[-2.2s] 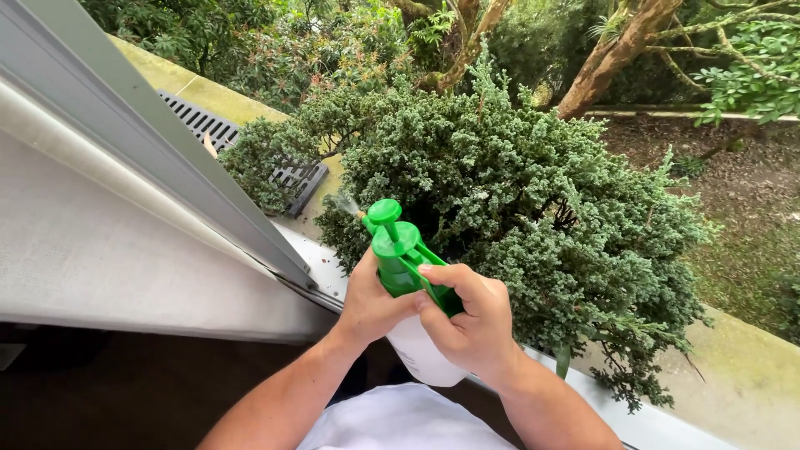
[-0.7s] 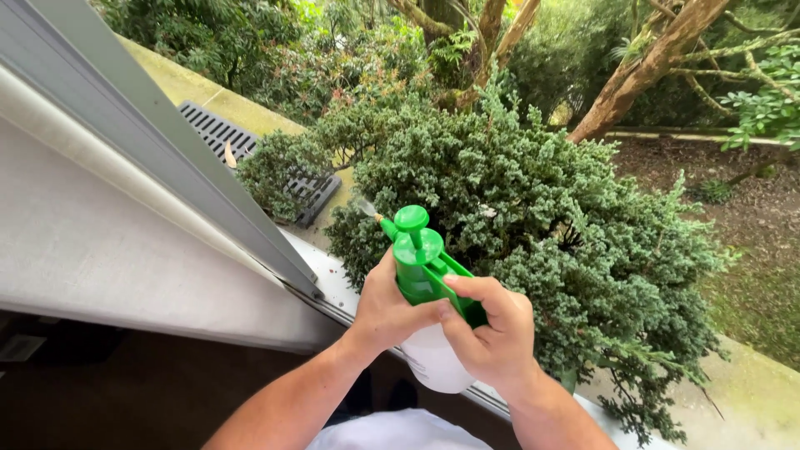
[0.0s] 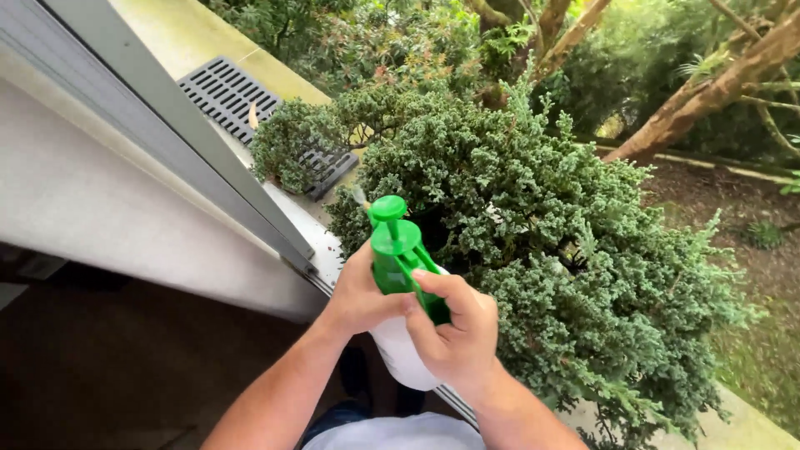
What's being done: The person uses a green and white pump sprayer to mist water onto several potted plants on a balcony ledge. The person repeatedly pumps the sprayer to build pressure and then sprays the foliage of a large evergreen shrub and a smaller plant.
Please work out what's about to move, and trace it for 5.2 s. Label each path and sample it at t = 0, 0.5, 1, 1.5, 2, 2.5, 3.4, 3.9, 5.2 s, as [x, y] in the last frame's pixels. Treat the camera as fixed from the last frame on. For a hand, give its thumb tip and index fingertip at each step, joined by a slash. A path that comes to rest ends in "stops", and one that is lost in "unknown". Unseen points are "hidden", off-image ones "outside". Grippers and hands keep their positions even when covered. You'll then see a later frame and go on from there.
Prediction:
green and white pump sprayer: [402, 291] [379, 290] [372, 296] [378, 300] [380, 306] [382, 312] [397, 329] [423, 355] [344, 379]
left hand: [420, 301]/[411, 254] [392, 295]/[382, 259] [387, 294]/[375, 272] [395, 300]/[380, 268] [392, 298]/[382, 273] [392, 312]/[386, 283] [404, 332]/[403, 295] [435, 368]/[434, 319] [358, 390]/[369, 343]
right hand: [413, 301]/[420, 282] [384, 301]/[389, 281] [377, 298]/[378, 282] [382, 291]/[380, 281] [382, 304]/[386, 288] [384, 319]/[389, 304] [395, 346]/[406, 331] [420, 389]/[435, 376] [331, 405]/[342, 399]

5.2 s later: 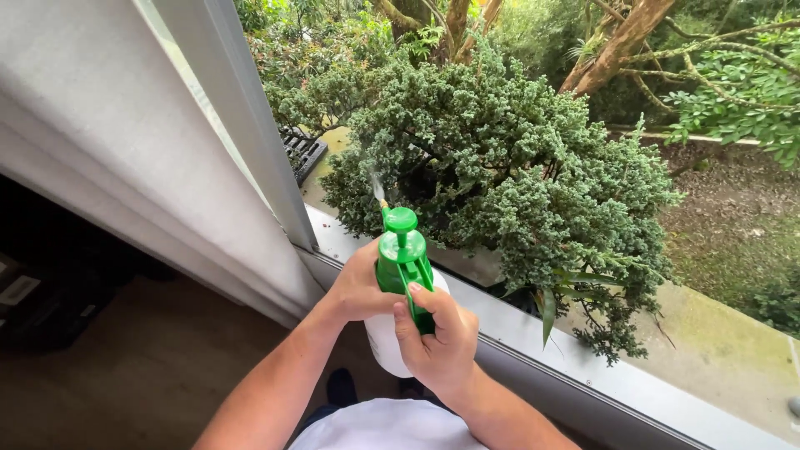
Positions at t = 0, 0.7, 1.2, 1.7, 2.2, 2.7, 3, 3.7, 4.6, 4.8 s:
green and white pump sprayer: [404, 290] [381, 291] [391, 280] [374, 287] [376, 262] [389, 238] [377, 247] [381, 245] [396, 233] [384, 223]
left hand: [415, 299]/[411, 265] [396, 291]/[390, 257] [408, 288]/[409, 251] [389, 293]/[388, 263] [393, 269]/[382, 242] [402, 248]/[398, 220] [389, 255]/[381, 233] [393, 251]/[385, 229] [414, 238]/[402, 210] [405, 232]/[388, 207]
right hand: [402, 308]/[412, 297] [386, 298]/[390, 285] [397, 294]/[405, 281] [381, 298]/[389, 283] [383, 273]/[386, 257] [391, 253]/[398, 236] [381, 253]/[387, 236] [387, 246]/[391, 234] [406, 239]/[410, 223] [394, 233]/[395, 215]

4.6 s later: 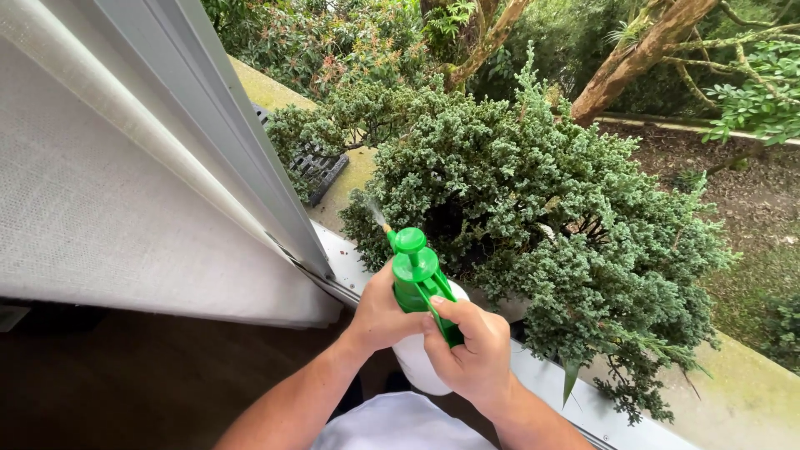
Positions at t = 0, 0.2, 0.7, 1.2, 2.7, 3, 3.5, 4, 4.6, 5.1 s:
green and white pump sprayer: [421, 309] [410, 303] [429, 318] [427, 347] [461, 382] [466, 390] [465, 388] [443, 376] [440, 383] [435, 394]
left hand: [440, 315]/[429, 276] [432, 314]/[414, 274] [445, 329]/[435, 289] [441, 357]/[433, 315] [475, 398]/[472, 347] [472, 401]/[480, 349] [476, 401]/[475, 351] [458, 391]/[455, 340] [449, 397]/[446, 349] [445, 403]/[443, 362]
right hand: [432, 321]/[438, 307] [421, 319]/[423, 306] [441, 337]/[445, 328] [438, 366]/[443, 355] [461, 423]/[474, 420] [463, 423]/[477, 413] [461, 426]/[475, 420] [442, 415]/[455, 412] [436, 426]/[451, 420] [432, 427]/[447, 421]

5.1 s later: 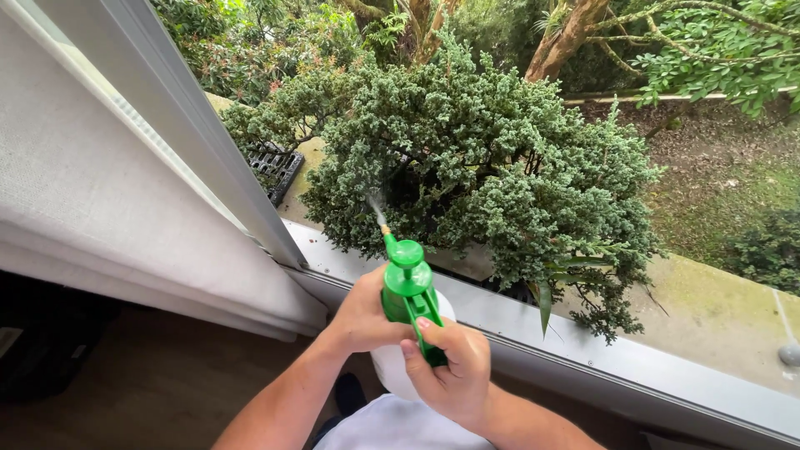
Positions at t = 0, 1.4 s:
green and white pump sprayer: [410, 319] [431, 312]
left hand: [423, 330]/[415, 296] [440, 325]/[444, 286]
right hand: [409, 343]/[421, 331] [435, 332]/[457, 293]

